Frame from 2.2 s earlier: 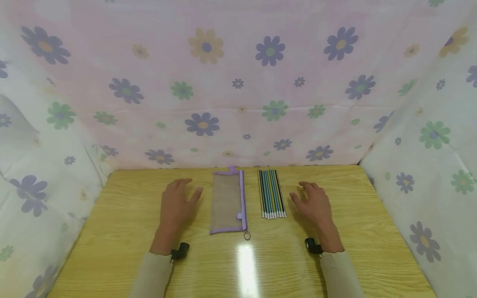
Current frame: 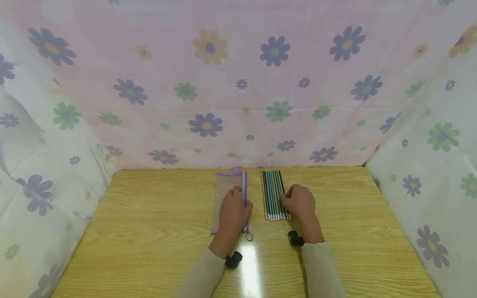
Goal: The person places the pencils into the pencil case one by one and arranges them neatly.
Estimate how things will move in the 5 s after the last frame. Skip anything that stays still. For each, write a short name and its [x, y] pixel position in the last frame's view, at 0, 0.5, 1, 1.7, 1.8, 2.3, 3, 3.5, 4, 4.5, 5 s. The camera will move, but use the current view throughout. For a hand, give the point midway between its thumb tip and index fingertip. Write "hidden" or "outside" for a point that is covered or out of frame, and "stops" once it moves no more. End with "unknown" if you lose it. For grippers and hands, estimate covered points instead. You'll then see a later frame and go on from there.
black striped pencil: [285, 195] [285, 195] [286, 196] [282, 190] [279, 191] [270, 192] [261, 195] [256, 196] [252, 199] stops
right hand: [281, 200] [281, 200] [281, 201] [277, 199] [275, 199] [267, 199] [257, 200] [252, 201] stops

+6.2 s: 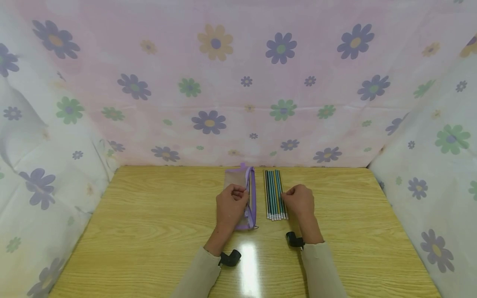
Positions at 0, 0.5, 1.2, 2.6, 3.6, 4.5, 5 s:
yellow striped pencil: [284, 195] [284, 195] [285, 196] [260, 197] [255, 199] hidden hidden
right hand: [280, 197] [278, 201] [280, 200] [257, 200] [251, 200] [262, 194] [272, 190]

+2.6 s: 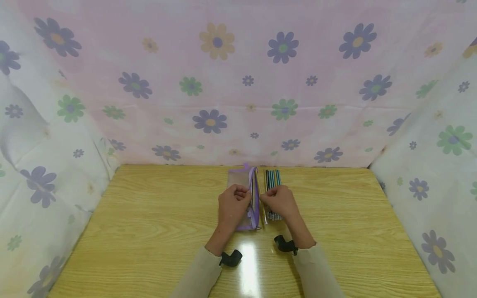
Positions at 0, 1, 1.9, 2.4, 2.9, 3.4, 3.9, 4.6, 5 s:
right hand: [258, 200] [252, 200] [262, 193] [272, 190] [278, 193] [279, 196] [278, 199] stops

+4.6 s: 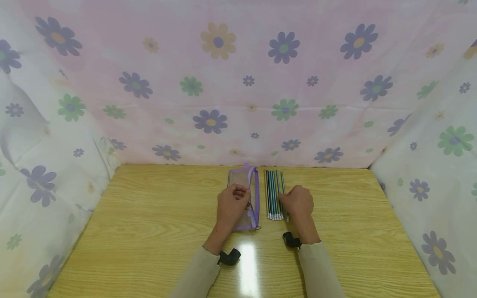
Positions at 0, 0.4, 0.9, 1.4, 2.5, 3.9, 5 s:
blue striped pencil: [285, 196] [285, 196] [285, 196] [282, 194] [267, 196] [258, 198] hidden
right hand: [282, 201] [281, 201] [279, 200] [277, 199] [263, 199] [255, 197] [271, 193]

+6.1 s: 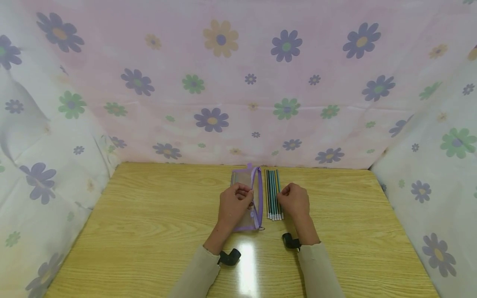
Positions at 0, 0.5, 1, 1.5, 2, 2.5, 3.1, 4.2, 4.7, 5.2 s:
teal striped pencil: [280, 195] [281, 194] [283, 194] [282, 194] [278, 193] [275, 192] [272, 194] [266, 196] [263, 197] [260, 199]
right hand: [277, 195] [277, 201] [279, 201] [279, 201] [275, 199] [272, 198] [268, 199] [262, 201] [260, 200] [258, 201]

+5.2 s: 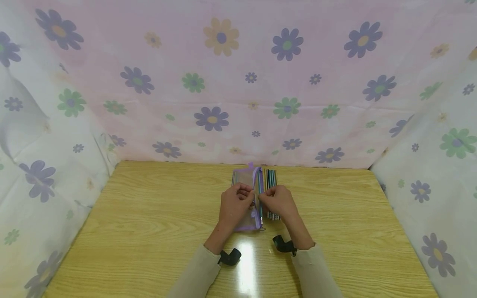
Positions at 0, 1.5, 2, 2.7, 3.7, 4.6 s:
right hand: [258, 200] [262, 195] [266, 194] [272, 194] [274, 196] [280, 202]

